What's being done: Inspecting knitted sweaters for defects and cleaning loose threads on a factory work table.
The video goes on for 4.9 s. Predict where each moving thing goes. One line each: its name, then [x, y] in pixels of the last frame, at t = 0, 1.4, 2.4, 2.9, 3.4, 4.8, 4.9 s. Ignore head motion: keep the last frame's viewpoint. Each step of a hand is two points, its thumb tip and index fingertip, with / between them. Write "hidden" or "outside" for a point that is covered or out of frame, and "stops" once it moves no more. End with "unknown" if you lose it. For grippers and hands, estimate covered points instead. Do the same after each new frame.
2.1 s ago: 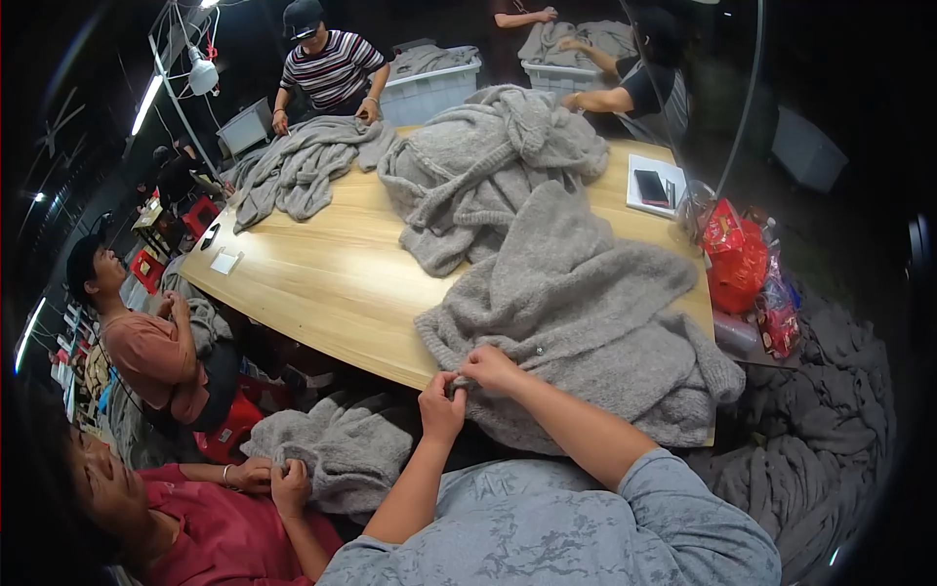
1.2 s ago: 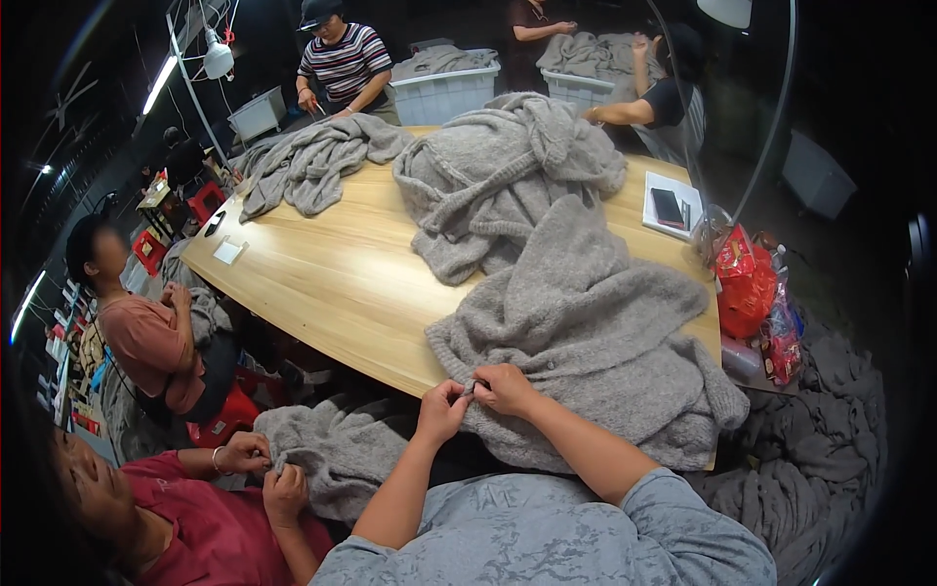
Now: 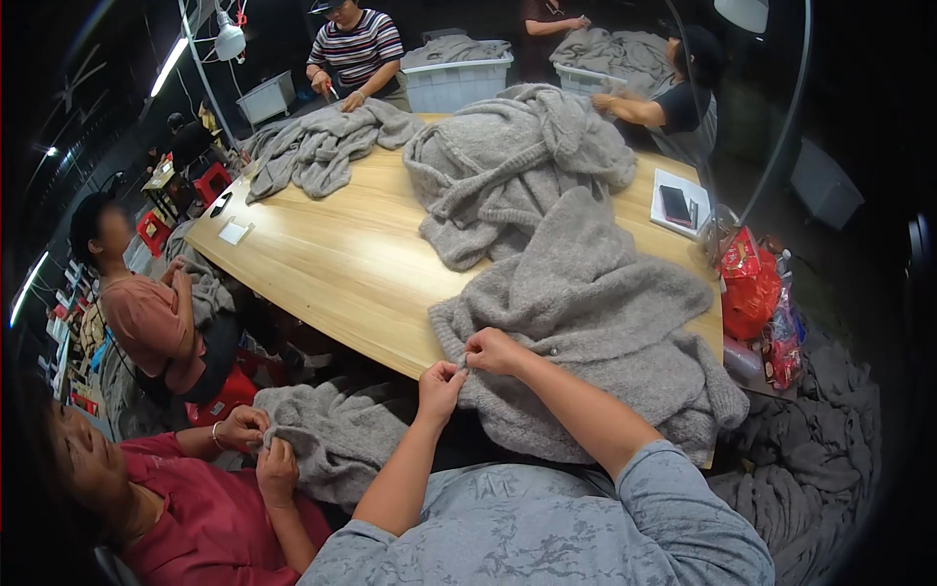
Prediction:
right hand: [469, 359]/[470, 359] [476, 368]/[482, 362] [477, 371]/[476, 360] [471, 353]/[478, 352] [480, 369]/[481, 365] [485, 382]/[491, 376] [483, 383]/[488, 376]

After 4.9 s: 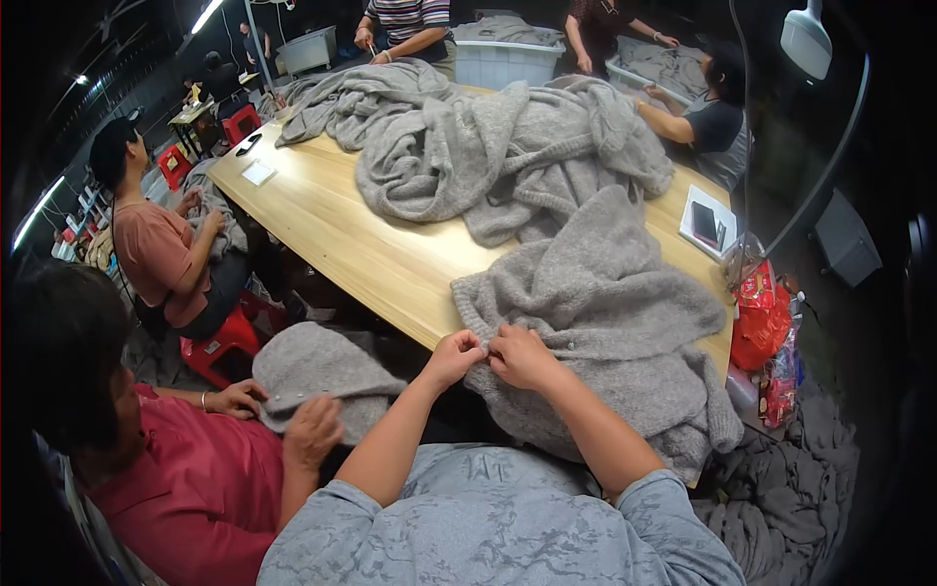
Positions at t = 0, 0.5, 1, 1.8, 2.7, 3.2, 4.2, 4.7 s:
left hand: [486, 353]/[481, 349] [487, 355]/[481, 352] [482, 344]/[475, 339] [459, 362]/[468, 342] [492, 378]/[491, 372] [498, 382]/[494, 375] [482, 378]/[487, 371] [482, 375]/[484, 366]
right hand: [491, 362]/[498, 356] [494, 365]/[499, 362] [484, 355]/[487, 354] [545, 367]/[548, 351] [504, 382]/[508, 373] [505, 380]/[508, 375] [490, 369]/[493, 371] [493, 374]/[497, 369]

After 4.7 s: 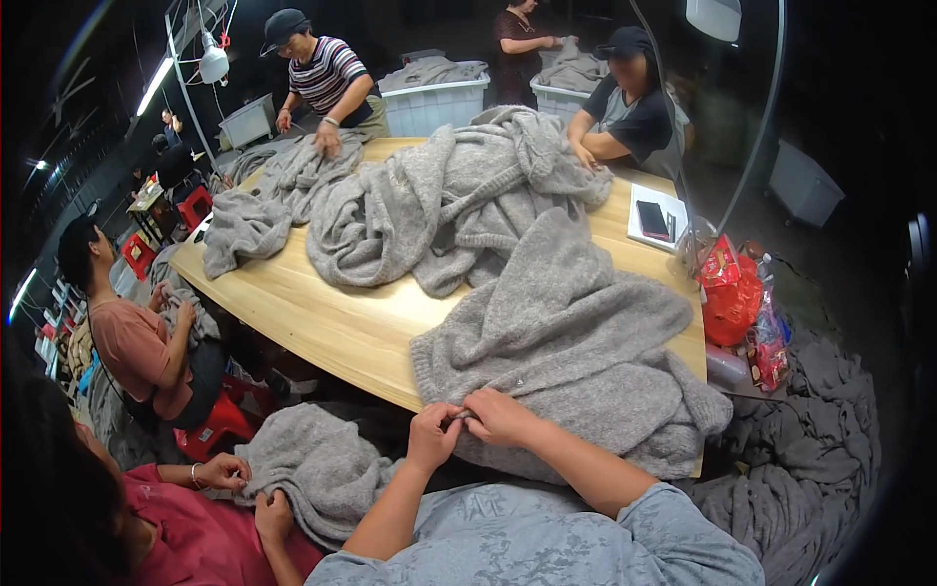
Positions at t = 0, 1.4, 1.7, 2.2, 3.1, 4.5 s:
grey knitted cardigan: [568, 355] [552, 365] [532, 356] [533, 355] [544, 373] [543, 370]
left hand: [459, 421]/[458, 413] [464, 412]/[463, 406] [473, 407]/[471, 405] [473, 411]/[475, 408] [469, 406]/[471, 406] [464, 412]/[468, 413]
right hand: [469, 419]/[472, 413] [480, 412]/[480, 410] [496, 397]/[488, 400] [496, 402]/[492, 401] [486, 409]/[482, 401] [483, 407]/[482, 403]

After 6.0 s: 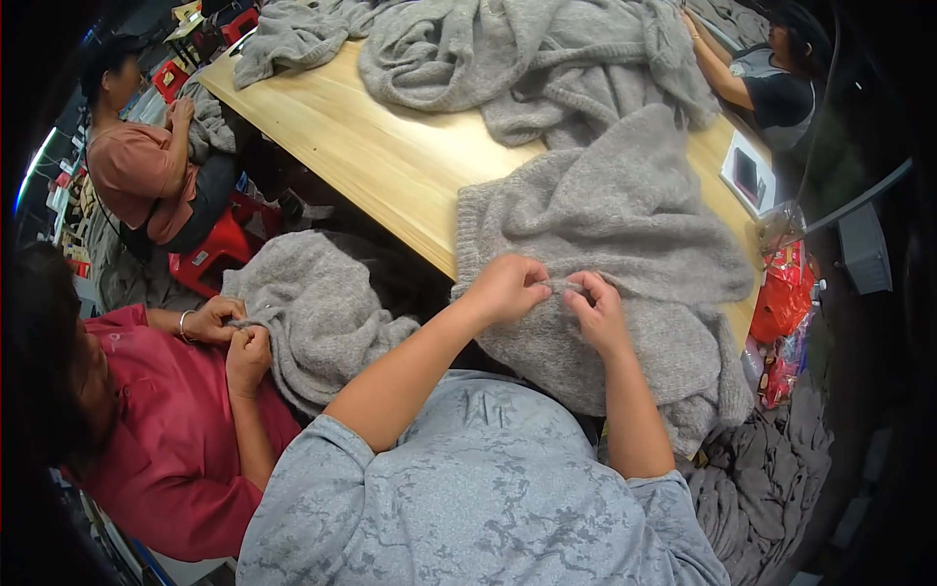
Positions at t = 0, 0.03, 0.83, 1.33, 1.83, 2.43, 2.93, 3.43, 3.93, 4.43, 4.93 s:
left hand: [546, 292]/[541, 285] [546, 292]/[541, 286] [527, 327]/[528, 318] [524, 320]/[529, 307] [533, 297]/[539, 277] [534, 296]/[534, 288] [534, 293]/[534, 286] [530, 292]/[528, 289] [524, 286]/[521, 285] [524, 288]/[521, 290] [530, 290]/[525, 280]
right hand: [564, 295]/[568, 289] [562, 297]/[567, 289] [566, 303]/[566, 296] [539, 298]/[540, 293] [547, 281]/[546, 283] [548, 296]/[552, 289] [549, 291]/[552, 284] [546, 290]/[552, 286] [547, 279]/[546, 277] [543, 282]/[543, 280] [548, 281]/[552, 280]

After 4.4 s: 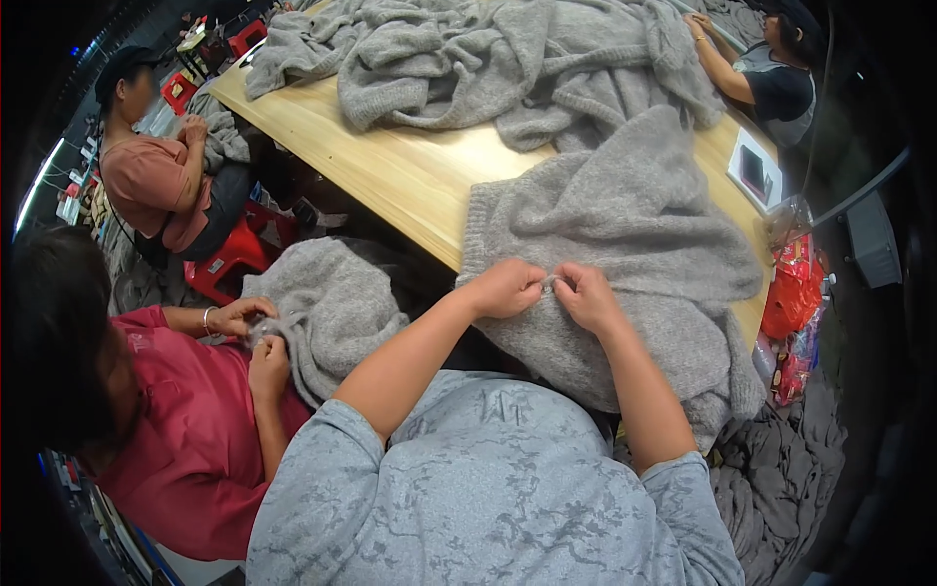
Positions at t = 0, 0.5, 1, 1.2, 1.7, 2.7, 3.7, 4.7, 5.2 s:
left hand: [538, 289]/[534, 291] [544, 290]/[539, 281] [574, 290]/[579, 277] [577, 287]/[577, 279] [588, 290]/[585, 279] [580, 313]/[584, 304] [566, 298]/[568, 288] [563, 288]/[575, 280] [559, 286]/[573, 278]
right hand: [556, 283]/[555, 281] [560, 282]/[565, 280] [606, 291]/[610, 289] [606, 292]/[609, 288] [598, 299]/[605, 293] [614, 298]/[618, 287] [579, 279]/[580, 284] [588, 290]/[588, 283] [585, 279]/[583, 280]

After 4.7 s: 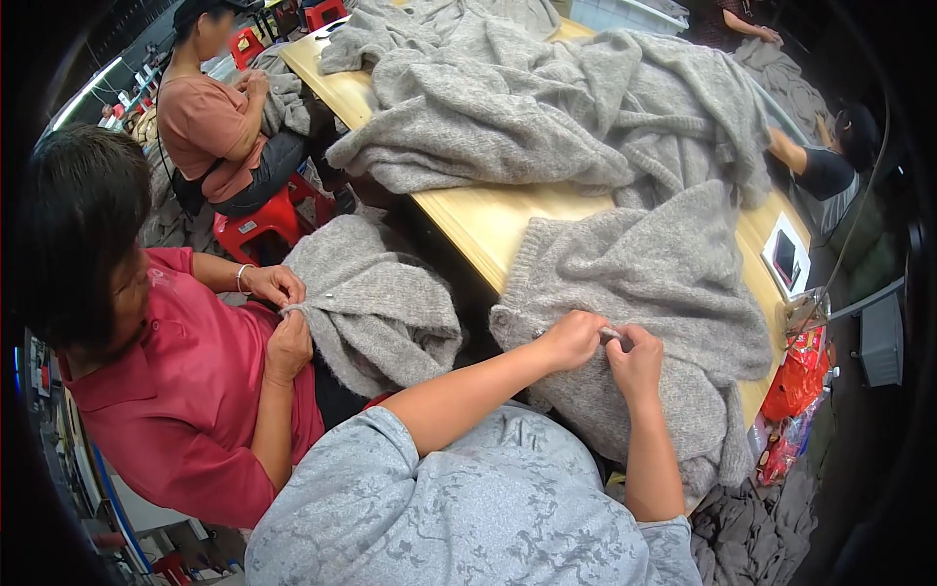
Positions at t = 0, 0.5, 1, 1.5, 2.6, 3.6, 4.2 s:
grey knitted cardigan: [644, 325] [650, 323] [652, 324] [651, 326] [668, 346] hidden hidden
grey knitted cardigan: [466, 144] [466, 144] [466, 144] [466, 144] [466, 144] [466, 144] [499, 192]
left hand: [593, 334]/[605, 329] [590, 331]/[604, 327] [591, 335]/[600, 329] [589, 342]/[600, 331] [510, 338]/[513, 320] [530, 194]/[532, 179] [576, 327]/[584, 299]
right hand: [617, 341]/[617, 335] [615, 330]/[613, 331] [615, 336]/[611, 335] [614, 341]/[612, 335] [552, 363]/[563, 299] [778, 541]/[785, 547] [689, 413]/[691, 402]

